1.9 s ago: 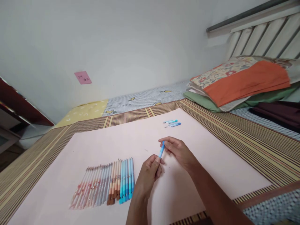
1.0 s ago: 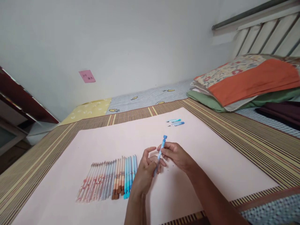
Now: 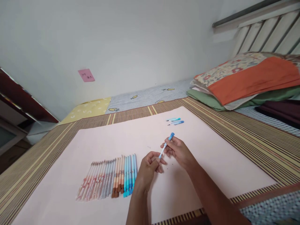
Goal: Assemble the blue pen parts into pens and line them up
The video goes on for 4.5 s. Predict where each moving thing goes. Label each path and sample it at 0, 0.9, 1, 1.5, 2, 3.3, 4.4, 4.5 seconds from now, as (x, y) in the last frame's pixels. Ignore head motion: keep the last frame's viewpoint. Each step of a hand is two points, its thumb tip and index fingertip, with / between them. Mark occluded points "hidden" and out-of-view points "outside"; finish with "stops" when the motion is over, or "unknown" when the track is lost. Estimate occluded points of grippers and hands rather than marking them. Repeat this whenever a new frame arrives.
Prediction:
blue pen upper barrel with dark blue top: (169, 139) (174, 139) (173, 140) (176, 140) (174, 139) hidden (174, 140) (174, 140)
pale blue pen lower barrel: (159, 159) (153, 155) (152, 154) (150, 153) (155, 154) (148, 155) (143, 151) (143, 151)
white pen refill: (163, 151) (154, 147) (153, 147) (151, 146) (157, 146) (167, 145) (163, 143) (161, 144)
left hand: (162, 157)/(162, 156) (156, 152)/(155, 151) (154, 152)/(154, 151) (152, 152)/(151, 150) (156, 152)/(157, 151) (149, 152)/(148, 153) (144, 149)/(142, 150) (145, 149)/(142, 150)
right hand: (165, 139)/(165, 143) (170, 140)/(172, 141) (170, 141)/(172, 143) (175, 141)/(175, 143) (173, 141)/(173, 141) (167, 141)/(167, 144) (164, 139)/(164, 142) (164, 139)/(164, 142)

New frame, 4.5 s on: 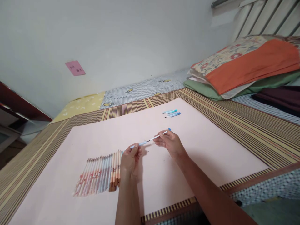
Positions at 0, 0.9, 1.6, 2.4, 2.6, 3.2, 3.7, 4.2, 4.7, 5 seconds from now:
pale blue pen lower barrel: (138, 145) (142, 144) (136, 142) (135, 143) (136, 143) (143, 144) (146, 144) (149, 145) stops
left hand: (140, 143)/(138, 144) (143, 142)/(141, 144) (135, 141)/(134, 145) (132, 142)/(132, 146) (132, 142)/(132, 146) (140, 142)/(140, 148) (143, 143)/(142, 148) (147, 144)/(148, 146) stops
right hand: (159, 132)/(159, 135) (155, 135)/(151, 136) (167, 127)/(162, 132) (152, 154)/(150, 157) (152, 153)/(149, 155) (152, 141)/(151, 143) (155, 141)/(152, 143) (158, 140)/(149, 141) (157, 138)/(151, 139) (155, 140)/(150, 141)

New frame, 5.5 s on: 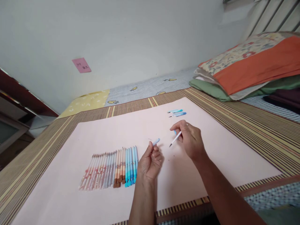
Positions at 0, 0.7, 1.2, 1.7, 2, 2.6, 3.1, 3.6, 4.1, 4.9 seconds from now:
blue pen upper barrel with dark blue top: (175, 133) (175, 133) (175, 133) (175, 133) (175, 133) (176, 132) (160, 143) (146, 142) stops
pale blue pen lower barrel: (156, 142) (156, 142) (159, 143) (164, 148) (158, 148) (148, 149) (146, 146) (141, 147) stops
white pen refill: (176, 139) (173, 132) (172, 135) (168, 139) (160, 138) (149, 137) (147, 138) (141, 139) stops
left hand: (151, 142)/(153, 145) (151, 143)/(153, 145) (157, 144)/(156, 147) (168, 150)/(171, 148) (160, 144)/(164, 148) (149, 140)/(154, 141) (153, 142)/(154, 140) (152, 143)/(150, 143) stops
right hand: (182, 120)/(171, 131) (180, 121)/(172, 132) (175, 123)/(169, 134) (162, 132)/(153, 139) (153, 136)/(144, 142) (177, 135)/(178, 132) (163, 141)/(162, 141) (158, 138)/(154, 136) (164, 138)/(163, 141) (162, 137)/(160, 139)

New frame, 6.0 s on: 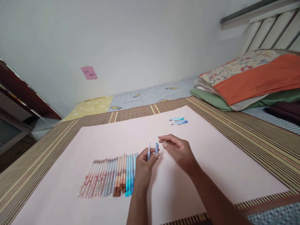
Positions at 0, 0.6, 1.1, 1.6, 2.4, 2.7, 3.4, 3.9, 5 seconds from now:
blue pen upper barrel with dark blue top: (157, 149) (156, 149) (161, 145) (173, 135) (166, 141) (168, 141) (169, 140) (169, 141) (169, 143)
pale blue pen lower barrel: (149, 155) (146, 153) (146, 155) (157, 154) (159, 154) (161, 154) stops
white pen refill: (149, 146) (146, 145) (148, 147) (161, 146) hidden hidden hidden hidden hidden
left hand: (159, 153)/(158, 152) (155, 149)/(153, 147) (155, 149)/(154, 149) (160, 154)/(163, 152) (161, 154)/(162, 157) (163, 154)/(163, 158) (164, 152)/(166, 155) (164, 151)/(167, 156) (166, 154)/(167, 157)
right hand: (163, 144)/(158, 140) (157, 149)/(154, 149) (158, 146)/(156, 146) (169, 136)/(166, 136) (162, 147)/(159, 147) (163, 147)/(161, 147) (165, 146)/(163, 147) stops

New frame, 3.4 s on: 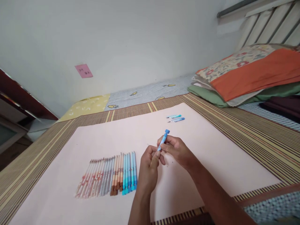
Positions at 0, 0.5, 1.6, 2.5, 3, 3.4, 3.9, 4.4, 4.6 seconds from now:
left hand: (160, 150)/(162, 153) (160, 148)/(163, 154) (162, 152)/(163, 154) (162, 153)/(166, 157) (161, 151)/(164, 153) (161, 151)/(164, 152) (162, 152)/(164, 153) (161, 151)/(165, 155) (160, 151)/(161, 156)
right hand: (160, 144)/(159, 145) (162, 146)/(159, 147) (161, 146)/(159, 145) (163, 145)/(162, 145) (163, 143)/(162, 141) (165, 145)/(163, 142) (166, 139)/(166, 139) (165, 145)/(163, 143) (161, 147)/(162, 147)

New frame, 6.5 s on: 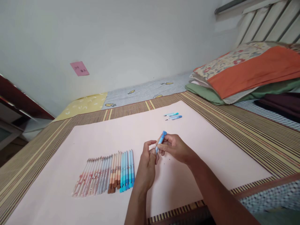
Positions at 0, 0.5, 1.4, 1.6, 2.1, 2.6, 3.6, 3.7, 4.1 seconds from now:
pale blue pen lower barrel: (157, 151) (157, 148) (155, 158) (157, 151) (155, 148) (145, 149) (143, 149) (144, 150) (148, 146)
left hand: (155, 147)/(156, 144) (157, 148)/(158, 153) (156, 148)/(160, 154) (159, 151)/(159, 151) (153, 148)/(153, 151) (150, 146)/(149, 146) (145, 143)/(147, 149) (145, 145)/(146, 149) (148, 147)/(147, 146)
right hand: (156, 146)/(158, 146) (158, 140)/(158, 141) (158, 145)/(157, 145) (158, 142)/(158, 143) (158, 143)/(158, 142) (157, 139)/(156, 139) (156, 139)/(156, 139) (158, 138)/(157, 139) (163, 135)/(162, 137)

